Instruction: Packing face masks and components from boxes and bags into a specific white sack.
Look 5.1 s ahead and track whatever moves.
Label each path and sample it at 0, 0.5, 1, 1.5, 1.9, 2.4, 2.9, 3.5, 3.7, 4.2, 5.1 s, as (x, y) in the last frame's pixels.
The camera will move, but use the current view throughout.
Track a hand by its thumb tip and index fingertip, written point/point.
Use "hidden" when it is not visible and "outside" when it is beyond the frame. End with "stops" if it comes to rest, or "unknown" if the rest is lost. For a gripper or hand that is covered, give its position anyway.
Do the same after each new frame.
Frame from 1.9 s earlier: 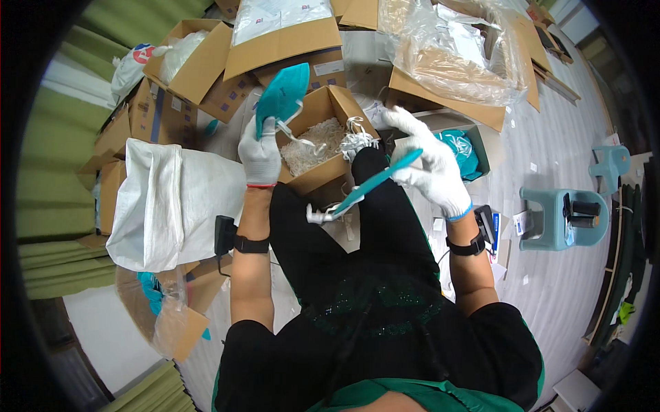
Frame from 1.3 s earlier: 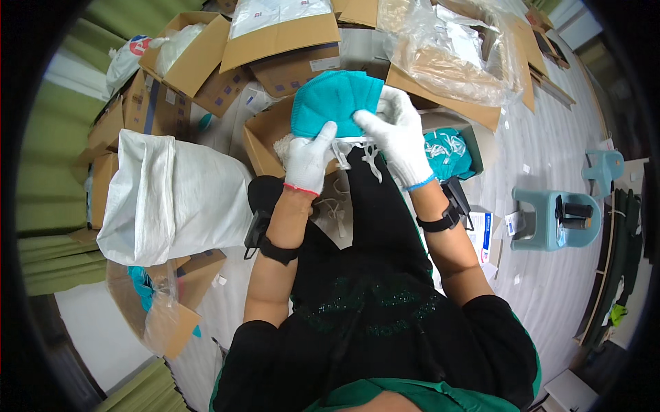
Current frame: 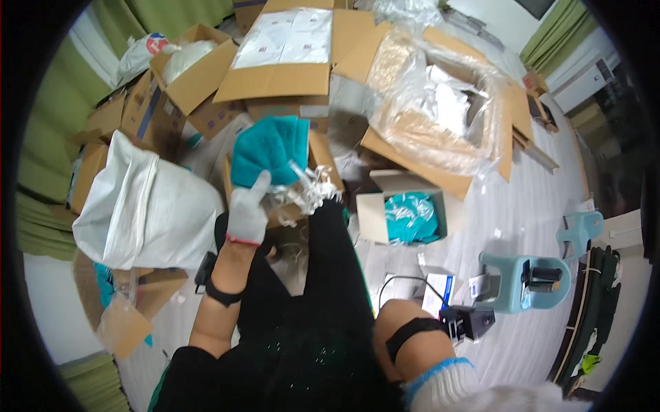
stack of teal face masks: (270, 150) (286, 138) (271, 132) (309, 156) (316, 165) (340, 171) (282, 154) (316, 185) (314, 193) (196, 147) hidden
bunch of white ear straps: hidden hidden hidden hidden hidden hidden hidden hidden hidden (249, 212) (238, 196)
left hand: (276, 183)/(275, 157) (275, 180)/(284, 166) (267, 162)/(272, 145) (296, 177)/(304, 164) (290, 136)/(302, 137) (239, 132)/(250, 129) (282, 171)/(291, 185) (288, 160)/(306, 165) (287, 167)/(289, 168) (217, 176)/(233, 183) (208, 141)/(229, 145)
right hand: outside outside (378, 405)/(494, 392) (308, 184)/(306, 175) (294, 187)/(295, 174) (324, 191)/(326, 197) (318, 197)/(325, 193) (287, 204)/(292, 195) (279, 236)/(281, 225) (185, 177)/(188, 166) (225, 188)/(223, 181)

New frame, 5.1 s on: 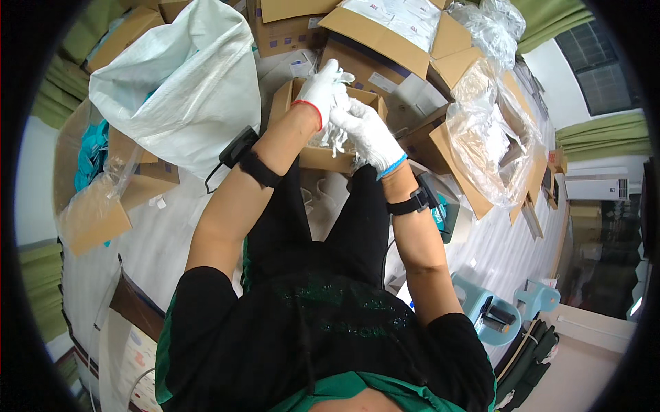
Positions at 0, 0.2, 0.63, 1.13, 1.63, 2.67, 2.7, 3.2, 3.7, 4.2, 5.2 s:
bunch of white ear straps: (335, 126) (352, 137) (384, 136) (384, 139) (385, 134) (394, 135) (394, 135) (396, 134) (402, 140) (400, 146) (385, 173)
left hand: (333, 59)/(350, 75) (355, 71)/(362, 86) (354, 103)/(351, 113) (379, 130)/(375, 131) (365, 131)/(359, 131) (385, 141)/(382, 148) (387, 142)/(384, 149) (391, 143)/(388, 148) (390, 135)/(395, 142) (376, 135)/(371, 147) (387, 165)/(376, 163)
right hand: (334, 111)/(328, 104) (348, 122)/(340, 120) (396, 112)/(392, 110) (398, 115)/(389, 114) (403, 115)/(395, 111) (413, 115)/(408, 113) (413, 115)/(407, 112) (407, 118)/(401, 115) (415, 121)/(405, 119) (432, 132)/(425, 131) (381, 162)/(376, 169)

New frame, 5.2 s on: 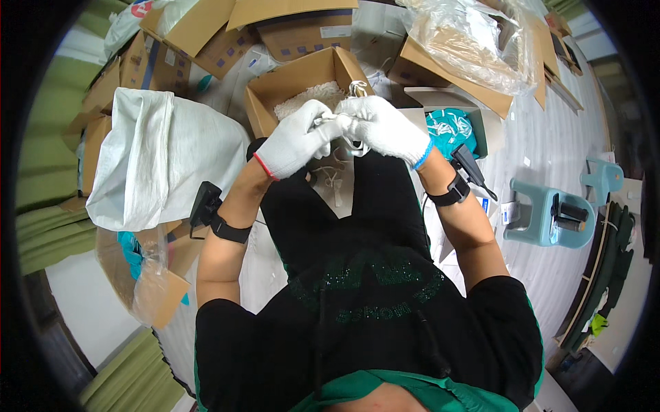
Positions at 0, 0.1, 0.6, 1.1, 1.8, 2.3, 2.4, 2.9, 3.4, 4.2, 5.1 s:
bunch of white ear straps: (349, 132) (350, 132) (351, 160) (357, 131) (373, 101) (386, 98) (372, 86) (371, 136) (358, 98) (368, 160) (372, 109)
left hand: (341, 125)/(333, 127) (339, 124)/(331, 135) (338, 118)/(341, 130) (314, 85)/(323, 91) (354, 100)/(369, 116) (333, 86)/(349, 90) (334, 82)/(352, 83) (351, 105)/(353, 104) (305, 77)/(306, 90) (360, 144)/(352, 143) (272, 108)/(275, 107)
right hand: (337, 124)/(340, 132) (330, 127)/(337, 129) (360, 102)/(353, 112) (388, 75)/(385, 92) (391, 69)/(380, 95) (452, 31)/(443, 37) (415, 4)/(407, 26) (345, 88)/(350, 112) (402, 39)/(396, 57) (351, 117)/(344, 141) (360, 76)/(359, 91)

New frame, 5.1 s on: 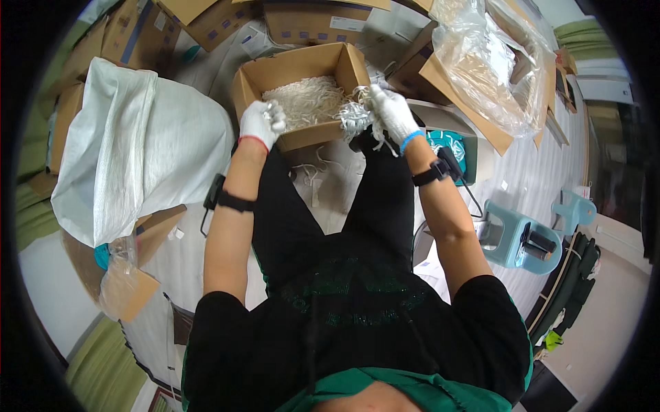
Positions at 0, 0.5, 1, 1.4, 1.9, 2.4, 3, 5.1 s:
bunch of white ear straps: (378, 126) (353, 110) (362, 101) hidden hidden hidden hidden hidden
stack of teal face masks: hidden hidden hidden hidden (439, 148) (449, 153) (398, 109) (399, 160)
left hand: (268, 104)/(271, 104) (267, 87)/(262, 99) (286, 92)/(285, 94) (295, 113)/(276, 92) (326, 126)/(322, 119) (361, 127)/(358, 122) (393, 120)/(387, 112) (398, 140)/(395, 119)
right hand: (373, 88)/(368, 102) (349, 100)/(357, 99) (366, 86)/(365, 91) (462, 126)/(453, 127) (438, 153)/(452, 148) (463, 156)/(456, 163) (446, 158)/(445, 156) (426, 149)/(413, 137)

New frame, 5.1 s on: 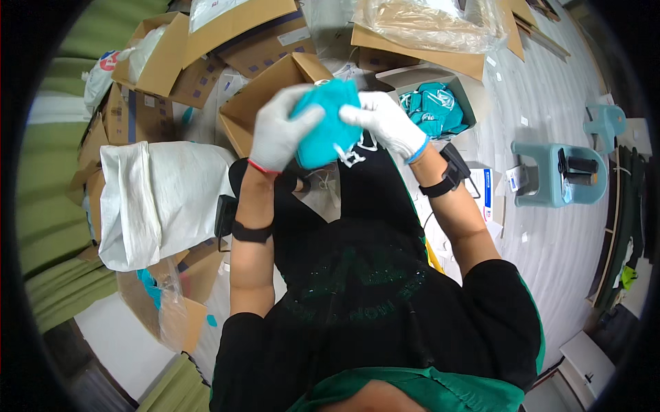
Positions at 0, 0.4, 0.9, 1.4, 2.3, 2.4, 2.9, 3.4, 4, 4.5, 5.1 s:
stack of teal face masks: (328, 124) (303, 90) (282, 111) (275, 107) (279, 116) (242, 135) (281, 119) (267, 100) (306, 110) (113, 179) hidden
bunch of white ear straps: hidden hidden hidden (339, 185) (341, 161) (341, 157) (310, 106) (306, 127) (335, 93) (349, 94) (297, 113)
left hand: (307, 106)/(306, 92) (285, 92)/(290, 87) (274, 95)/(269, 100) (269, 89)/(267, 93) (256, 113)/(259, 121) (232, 120)/(243, 126) (285, 119)/(305, 115) (249, 106)/(250, 101) (298, 108)/(301, 112) (118, 208)/(108, 205) (277, 127)/(279, 106)
right hand: (348, 102)/(339, 99) (317, 102)/(321, 117) (320, 131)/(328, 154) (334, 126)/(339, 148) (297, 150)/(305, 157) (324, 143)/(332, 153) (297, 116)/(294, 113) (282, 131)/(288, 133) (333, 74)/(329, 78) (346, 51)/(352, 67) (291, 52)/(284, 75)

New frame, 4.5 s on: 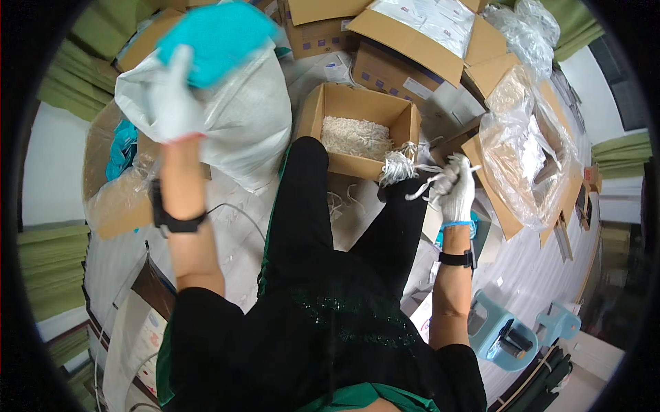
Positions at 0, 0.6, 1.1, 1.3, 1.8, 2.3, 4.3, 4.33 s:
bunch of white ear straps: (439, 181) (423, 174) (431, 178) (433, 179) (445, 169) (444, 219) (424, 299) (435, 294)
left hand: (192, 70)/(186, 56) (401, 168)/(410, 152) (398, 177)/(399, 188) (400, 169)/(404, 179) (421, 194)/(415, 207) (435, 185)/(426, 199) (355, 265)/(342, 259) (349, 252)/(335, 246)
right hand: (465, 155)/(458, 168) (462, 137)/(448, 147) (472, 148)/(457, 150) (470, 150)/(456, 153) (450, 160)/(440, 167) (469, 186)/(463, 198) (417, 287)/(420, 286) (426, 283)/(426, 283)

